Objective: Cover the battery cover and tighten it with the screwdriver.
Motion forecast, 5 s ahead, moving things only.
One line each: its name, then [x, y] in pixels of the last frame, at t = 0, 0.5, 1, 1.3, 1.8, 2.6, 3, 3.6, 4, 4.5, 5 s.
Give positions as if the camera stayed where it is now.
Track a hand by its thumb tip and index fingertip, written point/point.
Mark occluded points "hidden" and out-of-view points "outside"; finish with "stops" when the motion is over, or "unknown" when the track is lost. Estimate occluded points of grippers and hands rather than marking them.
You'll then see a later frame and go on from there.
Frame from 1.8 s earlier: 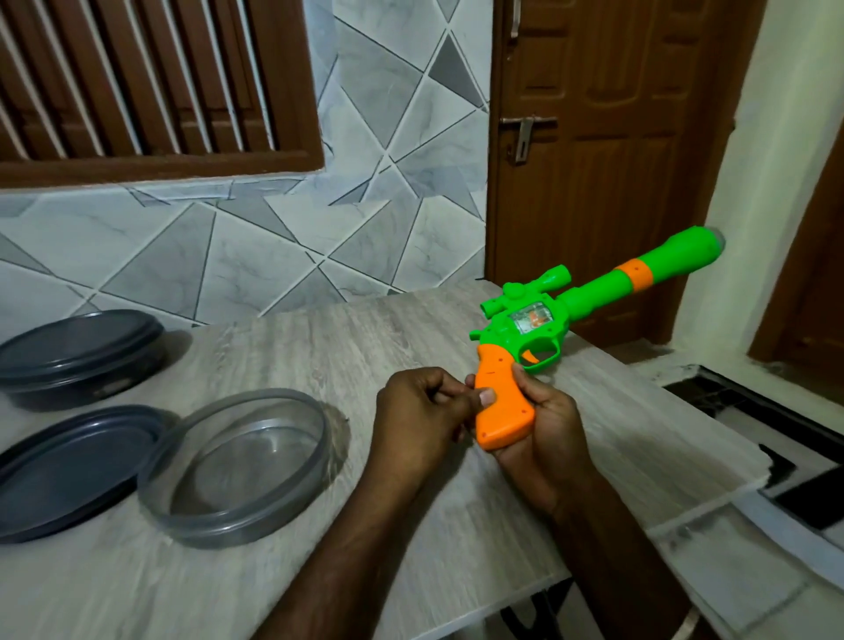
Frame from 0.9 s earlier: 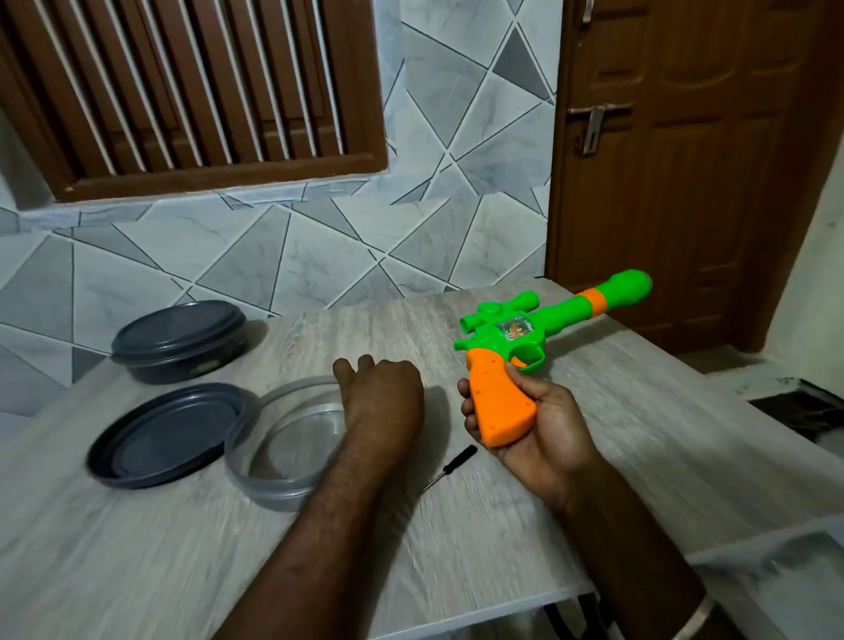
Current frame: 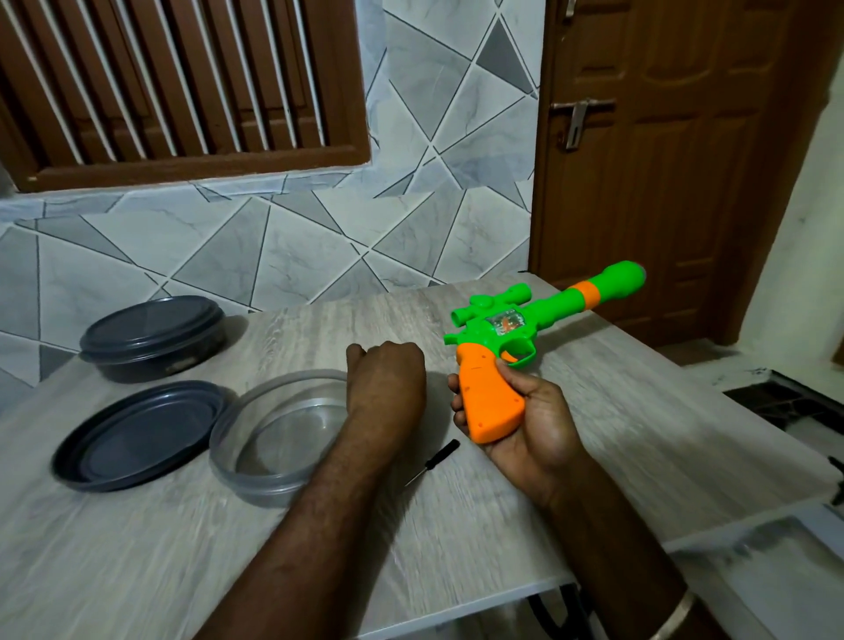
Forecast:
green and orange toy gun: [517, 321] [525, 321] [538, 318] [572, 302] [574, 297] [563, 295] [566, 299] [553, 297] [567, 306] [582, 313] [582, 315]
small black screwdriver: [435, 461] [435, 461] [435, 461] [435, 461] [435, 461] [435, 461] [435, 461] [435, 461] [435, 461] [435, 463] [483, 345]
left hand: [402, 369]/[409, 374] [436, 411]/[421, 387] [431, 382]/[430, 374] [475, 374]/[480, 364] [505, 389]/[500, 380] [501, 392]/[511, 382] [490, 396]/[504, 388] [498, 397]/[492, 386] [508, 392]/[495, 388] [478, 463]/[456, 446] [474, 325]/[466, 322]
right hand: [490, 359]/[452, 362] [497, 361]/[458, 361] [508, 361]/[470, 355] [541, 353]/[512, 348] [548, 356]/[519, 354] [534, 357]/[517, 352] [536, 357]/[515, 355] [532, 359]/[508, 357] [539, 359]/[503, 354] [548, 355]/[508, 348] [548, 358]/[508, 354]

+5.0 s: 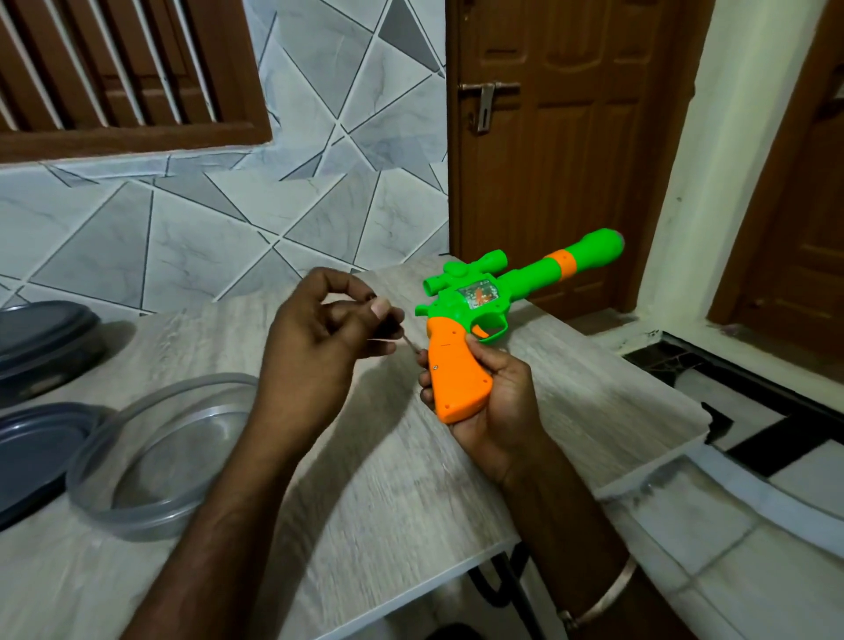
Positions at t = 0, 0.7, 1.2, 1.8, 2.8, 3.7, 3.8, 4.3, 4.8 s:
small black screwdriver: [392, 330] [404, 322] [416, 320] [432, 324] [427, 326] [425, 324] [425, 327] stops
left hand: [379, 309]/[371, 307] [411, 326]/[408, 306] [426, 330]/[421, 297] [429, 318]/[440, 289] [430, 324]/[431, 293] [428, 320]/[430, 294] [433, 320]/[431, 298] [427, 322]/[429, 301] [422, 327]/[434, 301]

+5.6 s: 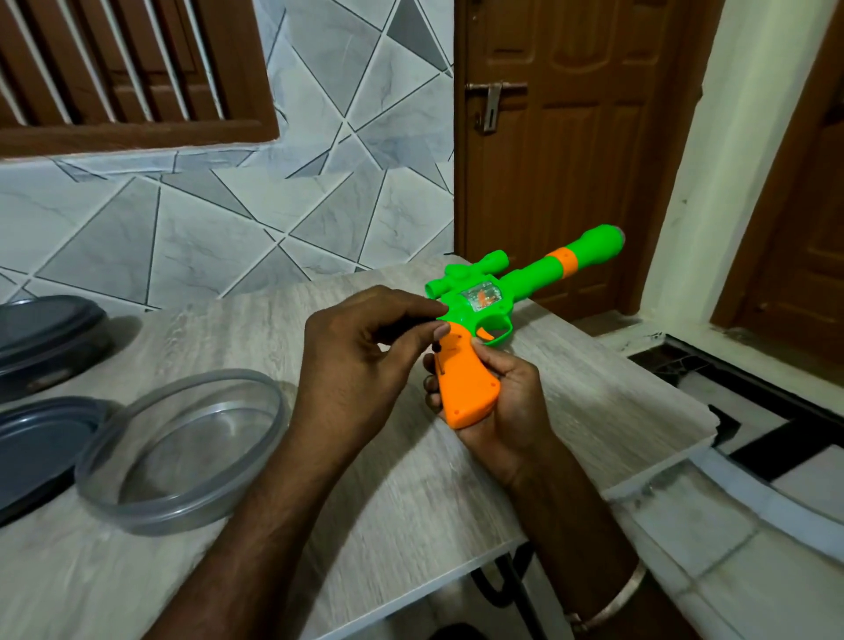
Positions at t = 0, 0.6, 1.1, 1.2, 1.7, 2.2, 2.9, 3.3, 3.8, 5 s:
green and orange toy gun: [493, 293] [491, 291] [490, 289] [496, 289] [554, 269] [518, 297] [509, 304] [537, 319] [523, 331] [508, 343]
small black screwdriver: [435, 333] [434, 332] [430, 325] [420, 320] [399, 378] [397, 398] [395, 426] [395, 426] [395, 426] [380, 425]
left hand: [439, 322]/[439, 305] [430, 326]/[439, 309] [425, 325]/[434, 295] [417, 321]/[414, 286] [414, 378]/[427, 374] [398, 428]/[403, 433] [433, 318]/[425, 307] [488, 330]/[480, 331] [495, 349]/[479, 356] [424, 321]/[427, 336]
right hand: [463, 340]/[428, 339] [462, 339]/[428, 339] [462, 336]/[427, 340] [468, 335]/[431, 336] [527, 312]/[482, 311] [498, 339]/[453, 347] [524, 348]/[480, 372] [574, 343]/[543, 365] [577, 350]/[566, 351] [484, 352]/[479, 338]

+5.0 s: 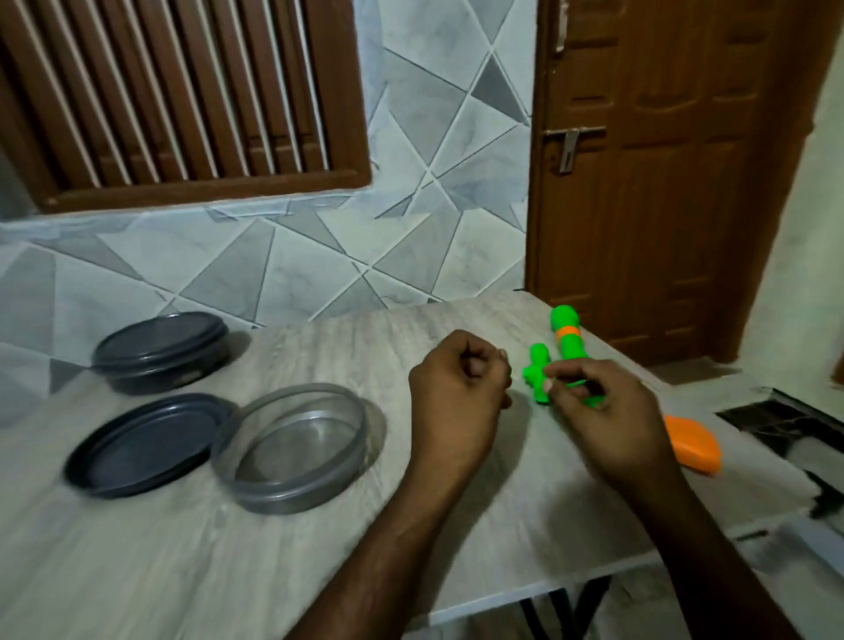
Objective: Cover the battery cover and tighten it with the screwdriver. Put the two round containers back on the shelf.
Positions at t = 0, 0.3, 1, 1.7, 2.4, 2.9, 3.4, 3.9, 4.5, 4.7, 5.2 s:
small black screwdriver: [448, 445] [444, 445] [433, 406] [361, 398] [366, 397] [367, 380] [381, 402] hidden hidden hidden hidden
round grey lid: [148, 443] [148, 443] [148, 443] [142, 433] [274, 393] [286, 409] [301, 432] [303, 432] [290, 408] stops
round clear container base: [290, 449] [290, 449] [290, 449] [290, 449] [290, 449] [296, 491] [309, 491] [311, 492] [300, 469] [306, 466] [304, 461]
left hand: [494, 355]/[496, 369] [425, 359]/[427, 371] [333, 339]/[339, 348] [188, 461]/[190, 449] [203, 371]/[214, 361] [230, 372]/[239, 375] [248, 399]/[261, 403] [254, 405]/[270, 407] [244, 374]/[277, 383] [255, 373]/[284, 385] [253, 369]/[279, 388]
right hand: [549, 388]/[545, 374] [435, 447]/[453, 441] [442, 415]/[432, 390] [362, 380]/[336, 376] [361, 352]/[346, 372] [338, 358]/[351, 388] [356, 389]/[363, 408] [355, 388]/[343, 420] [330, 360]/[343, 366] [331, 360]/[346, 371] [325, 366]/[326, 390]

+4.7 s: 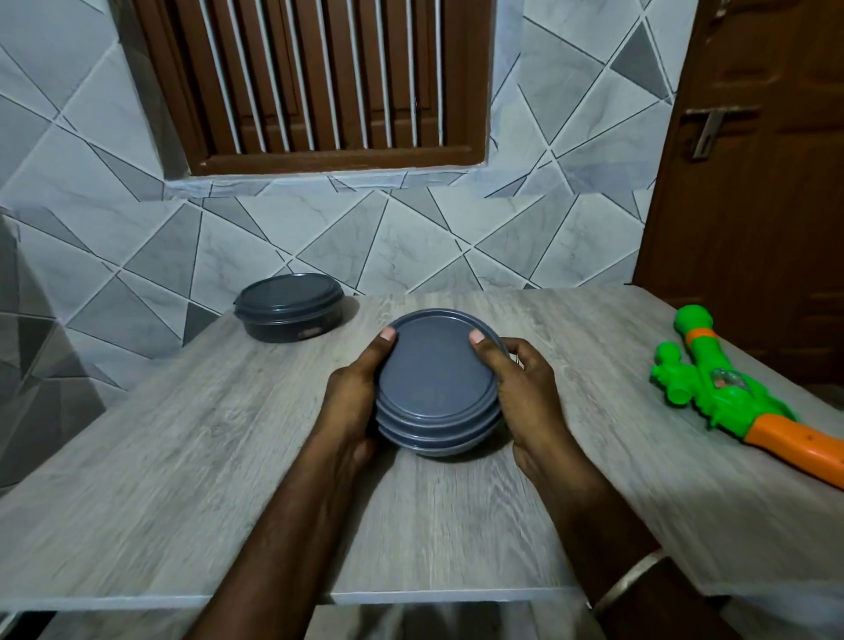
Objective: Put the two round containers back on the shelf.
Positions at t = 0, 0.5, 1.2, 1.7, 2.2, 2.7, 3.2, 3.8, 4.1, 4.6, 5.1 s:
round grey lid: [437, 371] [430, 369] [411, 296] [416, 296] [484, 295] [588, 309] [575, 333] [428, 232] [384, 138] outside outside
round clear container base: [438, 428] [431, 421] [398, 314] [403, 314] [470, 333] [607, 410] [589, 443] [421, 253] [372, 103] outside outside
round container with grey lid: [290, 307] [290, 307] [291, 305] [285, 302] [322, 290] [372, 298] [367, 317] [308, 268] [273, 203] [218, 84] [224, 68]
left hand: [399, 334]/[415, 350] [400, 330]/[408, 352] [271, 292]/[253, 327] [273, 285]/[242, 315] [284, 292]/[271, 303] [333, 301]/[306, 302] [328, 320]/[292, 317] [284, 262]/[248, 274] [250, 190]/[223, 218] [192, 64]/[146, 93] [198, 31]/[129, 69]
right hand: [474, 330]/[479, 343] [466, 335]/[456, 359] [452, 282]/[444, 303] [457, 285]/[448, 304] [535, 289]/[511, 311] [645, 288]/[616, 333] [634, 306]/[609, 345] [464, 224]/[469, 252] [423, 152]/[409, 176] [384, 20]/[362, 65] [451, 17]/[431, 66]

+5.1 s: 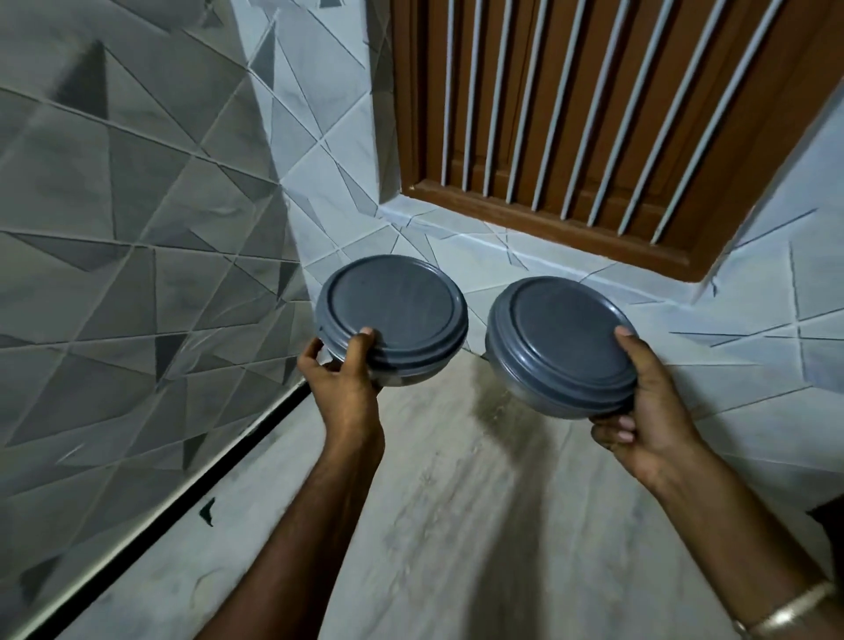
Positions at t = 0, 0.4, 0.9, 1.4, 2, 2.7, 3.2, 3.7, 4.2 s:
round grey lid: [563, 338] [761, 530] outside outside hidden hidden hidden hidden hidden
round clear container base: [558, 383] [770, 606] outside outside hidden hidden hidden hidden hidden
round container with grey lid: [392, 319] [496, 566] outside outside hidden hidden hidden hidden hidden
left hand: [370, 330]/[327, 334] [478, 623]/[395, 621] outside unknown
right hand: [615, 331]/[583, 343] outside/[795, 526] outside outside unknown

